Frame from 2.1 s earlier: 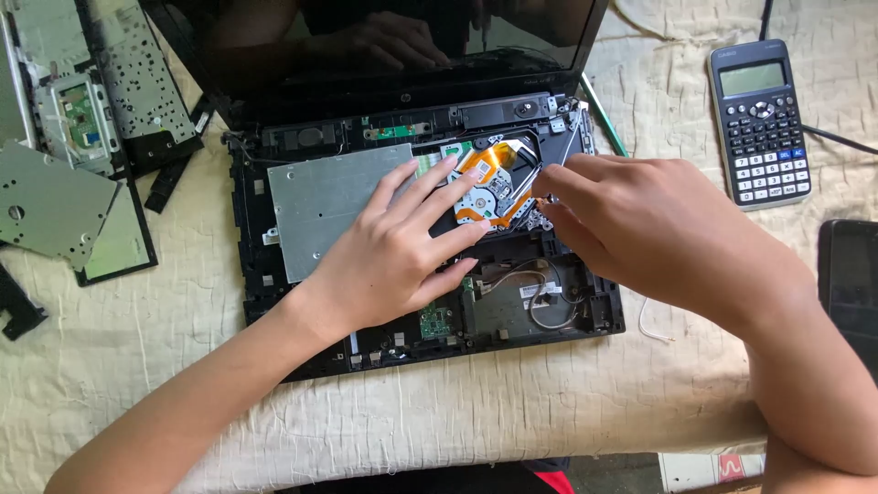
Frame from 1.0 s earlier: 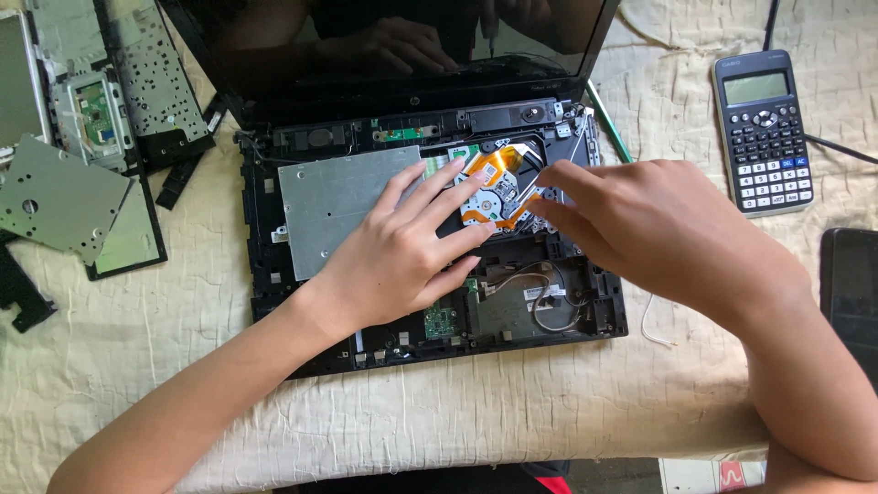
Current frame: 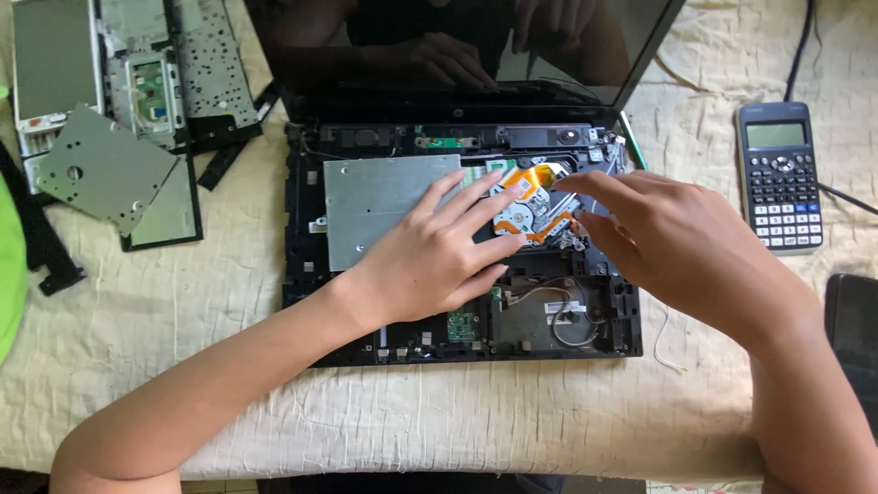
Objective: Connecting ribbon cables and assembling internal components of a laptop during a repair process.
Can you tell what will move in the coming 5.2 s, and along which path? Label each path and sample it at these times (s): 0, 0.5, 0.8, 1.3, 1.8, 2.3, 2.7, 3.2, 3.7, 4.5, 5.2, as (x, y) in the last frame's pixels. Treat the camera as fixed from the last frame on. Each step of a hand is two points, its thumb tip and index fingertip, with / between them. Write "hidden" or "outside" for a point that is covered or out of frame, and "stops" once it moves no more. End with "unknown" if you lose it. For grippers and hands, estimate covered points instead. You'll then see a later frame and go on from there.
right hand: (588, 222)/(565, 182) (584, 212)/(568, 172) (539, 141)/(527, 100) (554, 134)/(539, 108) (543, 133)/(532, 110) (538, 135)/(528, 116) (545, 145)/(520, 110) (524, 133)/(528, 116) (528, 134)/(524, 113) (525, 139)/(512, 108) (520, 131)/(511, 99)

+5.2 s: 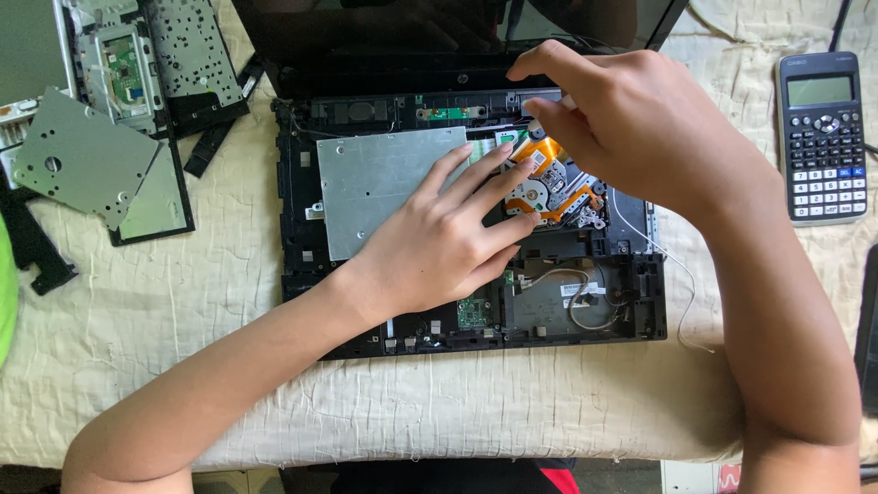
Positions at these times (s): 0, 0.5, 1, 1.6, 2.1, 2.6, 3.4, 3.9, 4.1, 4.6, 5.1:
small screwdriver: (565, 106) (566, 105) (563, 105) (549, 111) (544, 111) (541, 113) (549, 111) (547, 111) stops
right hand: (538, 101)/(529, 64) (541, 102)/(532, 71) (527, 106)/(530, 80) (548, 111)/(516, 73) (534, 116)/(511, 76) (530, 119)/(507, 83) (520, 114)/(519, 91) (520, 114)/(518, 87) (534, 123)/(503, 86) (534, 124)/(510, 87) (534, 120)/(509, 78)

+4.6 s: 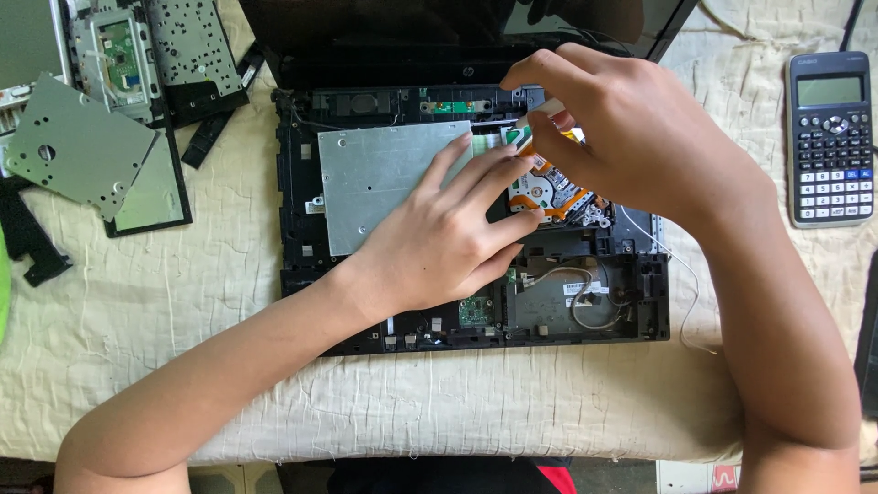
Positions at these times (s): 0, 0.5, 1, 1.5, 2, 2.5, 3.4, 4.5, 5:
right hand: (542, 120)/(519, 81) (542, 115)/(518, 72) (544, 118)/(517, 78) (522, 102)/(528, 74) (529, 119)/(522, 86) (541, 115)/(509, 77) (513, 122)/(523, 81) (518, 107)/(527, 93) (511, 118)/(522, 76)

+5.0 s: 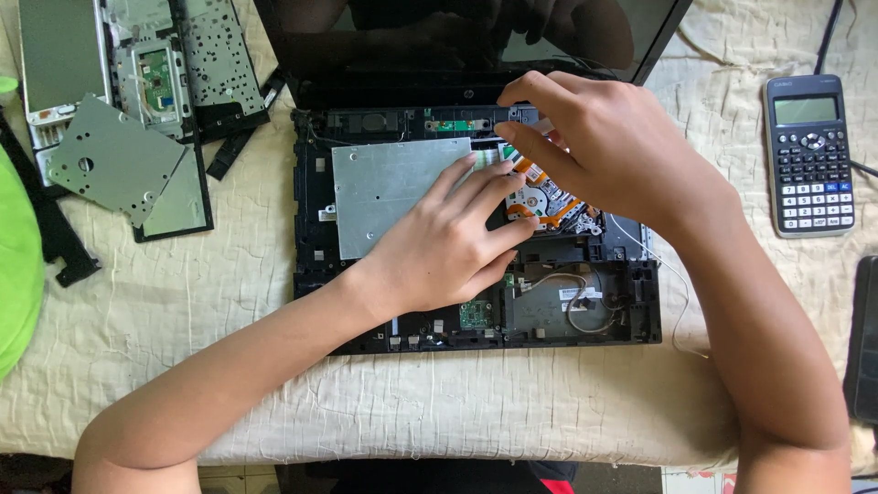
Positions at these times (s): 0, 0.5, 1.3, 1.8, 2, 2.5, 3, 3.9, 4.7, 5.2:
right hand: (508, 133)/(518, 97) (526, 130)/(515, 102) (534, 141)/(513, 98) (524, 120)/(513, 96) (531, 125)/(511, 95) (511, 128)/(514, 96) (536, 135)/(506, 93) (530, 128)/(512, 90) (528, 136)/(509, 95) (525, 122)/(513, 87)

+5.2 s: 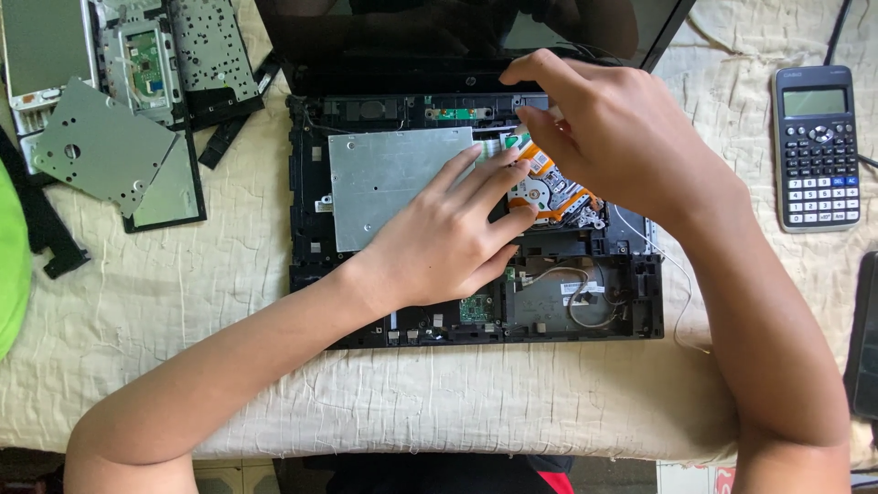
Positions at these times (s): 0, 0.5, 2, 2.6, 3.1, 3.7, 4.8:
small screwdriver: (554, 115) (548, 115) (548, 112) (523, 128) (523, 127) (524, 126) (545, 112)
left hand: (510, 244)/(521, 208) (507, 239)/(531, 192) (515, 246)/(540, 189) (522, 261)/(554, 188) (525, 265)/(554, 189) (530, 268)/(554, 186) (537, 273)/(558, 178)
right hand: (529, 109)/(517, 71) (508, 119)/(519, 82) (519, 111)/(518, 82) (515, 109)/(518, 84) (520, 105)/(521, 80) (527, 101)/(519, 81) (515, 110)/(516, 79)

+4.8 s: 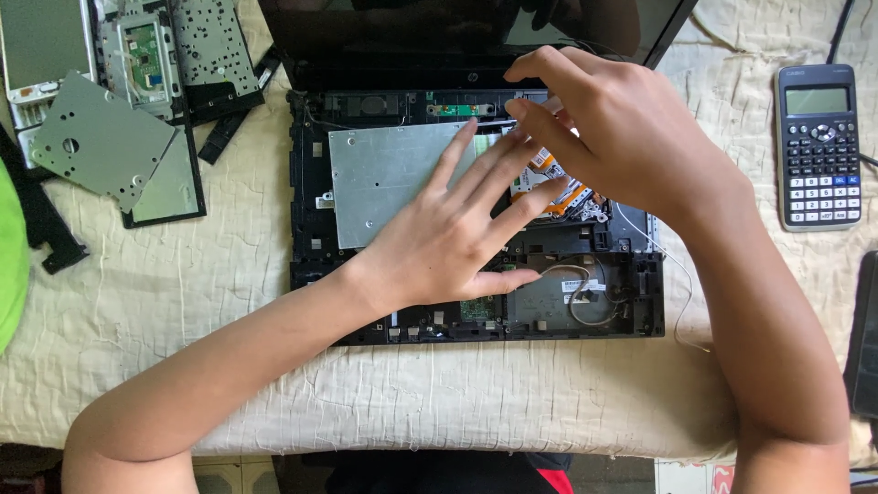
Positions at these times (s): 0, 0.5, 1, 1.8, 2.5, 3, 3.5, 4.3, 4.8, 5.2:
small screwdriver: (550, 107) (527, 119) (526, 121) (527, 120) (527, 121) (547, 105) (526, 122) (548, 103) (524, 122) (522, 122)
left hand: (539, 271)/(562, 175) (540, 279)/(545, 181) (538, 277)/(549, 174) (536, 285)/(552, 185) (540, 286)/(561, 185) (544, 291)/(569, 180) (539, 289)/(535, 179) (545, 294)/(570, 182) (545, 294)/(564, 183) (541, 295)/(560, 183)

